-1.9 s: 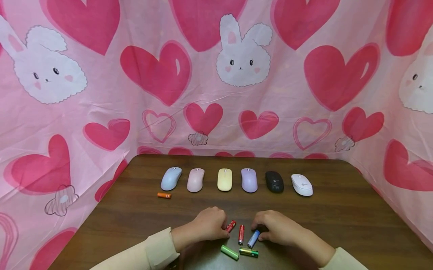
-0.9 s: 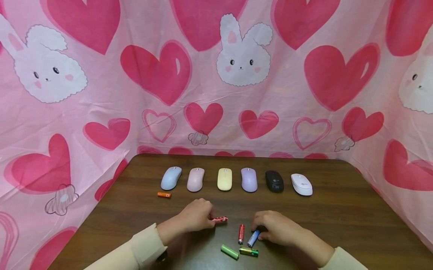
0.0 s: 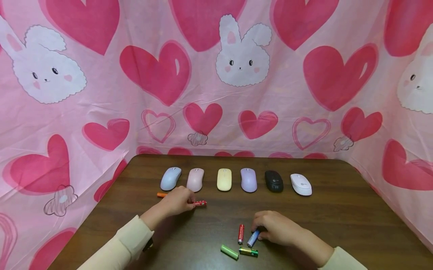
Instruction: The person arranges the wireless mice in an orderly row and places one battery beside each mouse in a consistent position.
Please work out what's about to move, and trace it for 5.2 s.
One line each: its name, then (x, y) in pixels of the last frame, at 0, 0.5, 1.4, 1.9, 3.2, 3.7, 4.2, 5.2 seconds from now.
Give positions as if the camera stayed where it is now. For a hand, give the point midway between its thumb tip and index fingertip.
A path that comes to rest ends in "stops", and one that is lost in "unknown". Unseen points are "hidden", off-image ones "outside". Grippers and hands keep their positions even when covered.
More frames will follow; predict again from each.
red patterned battery: (200, 203) (194, 199) (191, 197) stops
blue battery: (254, 238) (253, 237) (254, 232) (252, 222) (240, 202) (233, 198) (228, 197) (226, 195)
left hand: (193, 208) (186, 203) (184, 201) stops
right hand: (256, 241) (257, 241) (258, 235) (258, 225) (244, 207) (238, 202) (233, 200) (230, 200)

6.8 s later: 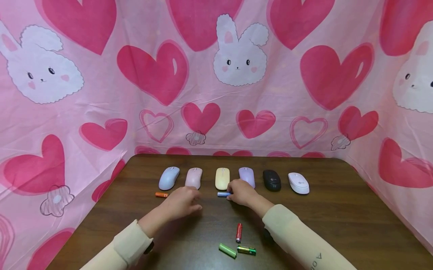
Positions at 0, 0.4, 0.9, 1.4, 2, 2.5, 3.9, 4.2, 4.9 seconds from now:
left hand: (200, 206) (206, 213) (209, 220) (212, 227) (215, 236) (218, 243) (219, 251) stops
right hand: (228, 199) (229, 198) (231, 198) (235, 202) (239, 211) (243, 219) (243, 234) (242, 233) (240, 232)

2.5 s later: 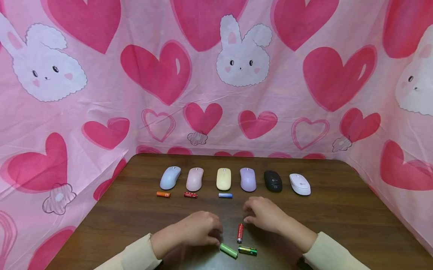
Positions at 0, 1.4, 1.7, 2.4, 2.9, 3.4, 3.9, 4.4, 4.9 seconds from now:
light green battery: (229, 251) (229, 251) (229, 251) (229, 251) (229, 250) (229, 250) (228, 250) (226, 245) (227, 236)
left hand: (220, 243) (220, 251) (221, 252) (221, 252) (221, 251) (220, 251) (219, 250) (218, 246) (219, 238)
right hand: (245, 220) (245, 235) (243, 233) (241, 232) (243, 234) (244, 234) (244, 234) (246, 235) (250, 233)

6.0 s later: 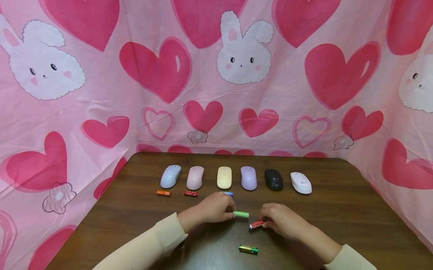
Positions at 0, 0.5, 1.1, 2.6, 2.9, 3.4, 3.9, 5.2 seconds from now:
red battery with silver end: (256, 224) (262, 222) (266, 219) (276, 205) (277, 201) (276, 197) stops
light green battery: (241, 214) (246, 208) (250, 206) (251, 200) stops
left hand: (234, 218) (239, 212) (243, 209) (243, 202) stops
right hand: (262, 228) (268, 225) (272, 222) (283, 210) (284, 206) (283, 202) stops

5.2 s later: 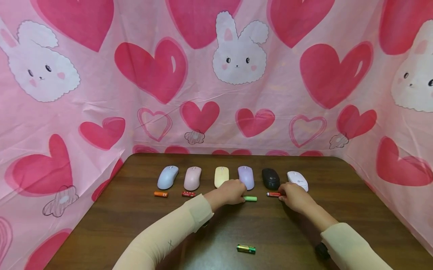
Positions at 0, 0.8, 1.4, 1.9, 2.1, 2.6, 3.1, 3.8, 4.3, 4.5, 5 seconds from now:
green and gold battery: (246, 249) (246, 249) (246, 249) (246, 249) (246, 249) (246, 249) (246, 248) (246, 247) (252, 238) (254, 233) (265, 221)
left hand: (242, 202) (242, 202) (242, 202) (242, 202) (242, 202) (242, 202) (241, 202) (240, 200) (239, 201) (238, 201) (233, 201)
right hand: (281, 199) (282, 199) (277, 207) (262, 230) (257, 239) (252, 257) (253, 258) (254, 254) (258, 244) (261, 238) (272, 225)

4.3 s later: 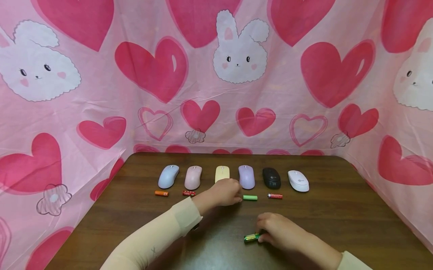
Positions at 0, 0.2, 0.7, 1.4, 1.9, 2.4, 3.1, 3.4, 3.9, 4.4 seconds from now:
green and gold battery: (252, 238) (255, 232) (266, 220) (281, 209) (290, 203) (299, 201) (302, 199) stops
left hand: (240, 200) (239, 201) (233, 201) (225, 200) (220, 199) (214, 198) (209, 196) (207, 194) (204, 192) (203, 186)
right hand: (259, 244) (262, 237) (272, 225) (287, 214) (298, 209) (307, 206) (310, 204) (311, 204) (310, 203) (311, 197)

